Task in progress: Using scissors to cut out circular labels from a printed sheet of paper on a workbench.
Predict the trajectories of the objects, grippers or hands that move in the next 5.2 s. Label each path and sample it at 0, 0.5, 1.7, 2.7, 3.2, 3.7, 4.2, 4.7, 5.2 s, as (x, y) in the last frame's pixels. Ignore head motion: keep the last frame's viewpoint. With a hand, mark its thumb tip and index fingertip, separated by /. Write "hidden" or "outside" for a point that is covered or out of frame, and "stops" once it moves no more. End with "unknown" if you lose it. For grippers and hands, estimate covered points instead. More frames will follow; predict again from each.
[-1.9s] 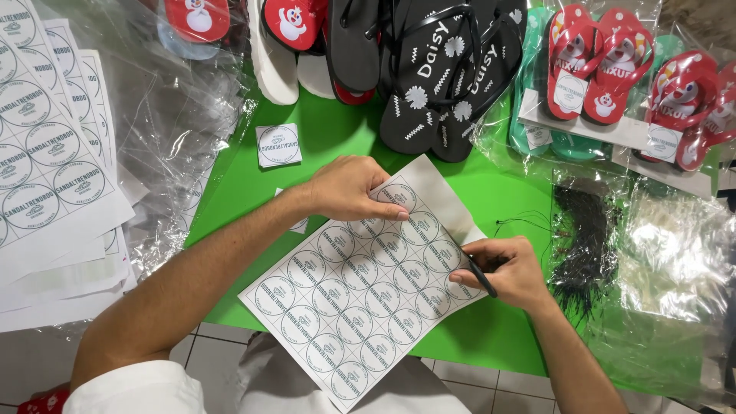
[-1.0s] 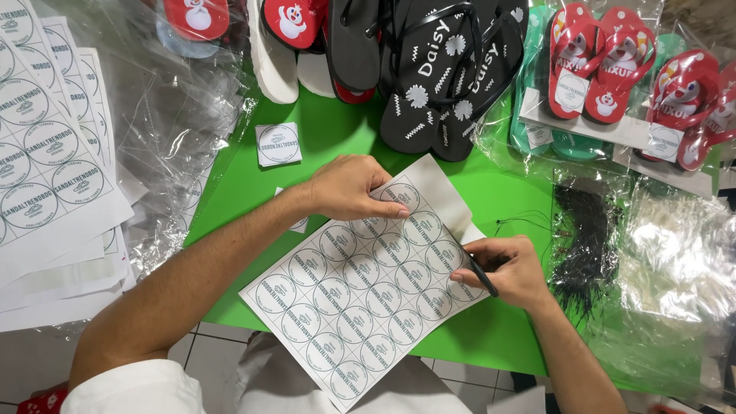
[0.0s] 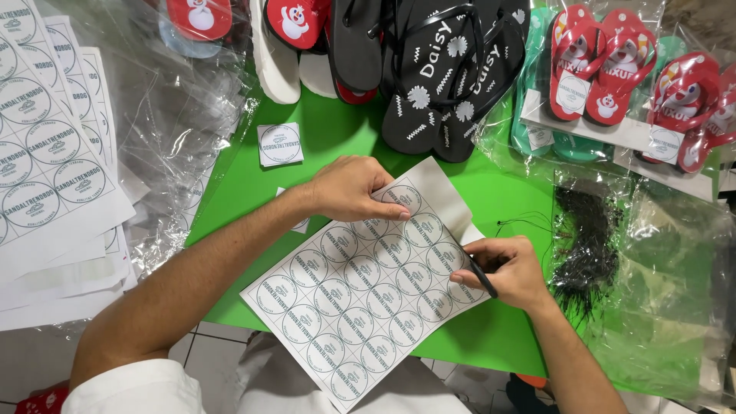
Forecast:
left hand: (404, 210)/(386, 212) (404, 211)/(385, 214) (404, 211)/(384, 214) (415, 217)/(407, 225) stops

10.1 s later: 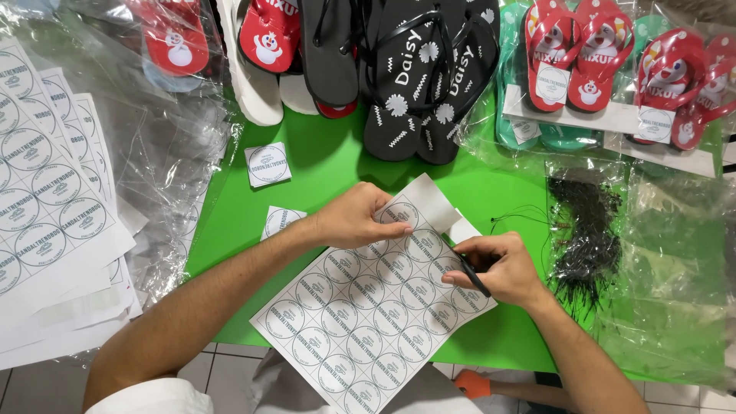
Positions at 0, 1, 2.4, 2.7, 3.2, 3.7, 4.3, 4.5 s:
left hand: (409, 230)/(401, 236) (409, 229)/(401, 234) (409, 231)/(397, 240) (409, 231)/(397, 240) (408, 233)/(392, 243) stops

